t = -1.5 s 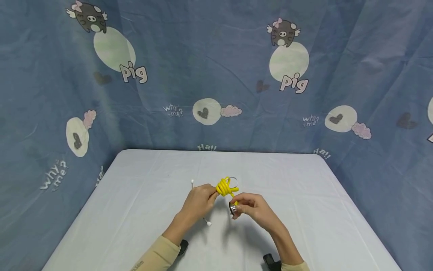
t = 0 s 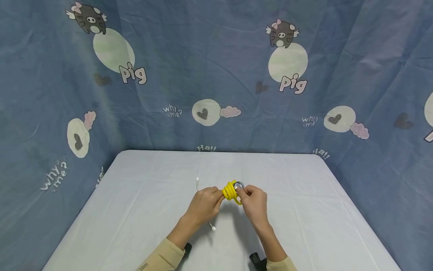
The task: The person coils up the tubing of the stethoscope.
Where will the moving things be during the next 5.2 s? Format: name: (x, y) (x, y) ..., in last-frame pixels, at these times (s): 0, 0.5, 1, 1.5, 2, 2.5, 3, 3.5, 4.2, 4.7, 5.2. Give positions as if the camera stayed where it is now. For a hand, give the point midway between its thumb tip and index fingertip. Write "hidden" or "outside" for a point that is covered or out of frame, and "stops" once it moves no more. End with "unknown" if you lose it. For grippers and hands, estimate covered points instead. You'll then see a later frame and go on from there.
yellow stethoscope: (229, 192) (229, 192) (228, 192) (231, 194) (231, 195) (228, 196) (229, 200) (230, 203) stops
left hand: (216, 197) (216, 197) (216, 198) (218, 200) (219, 200) (215, 196) (216, 202) (216, 204) (214, 202) (211, 204) (209, 204)

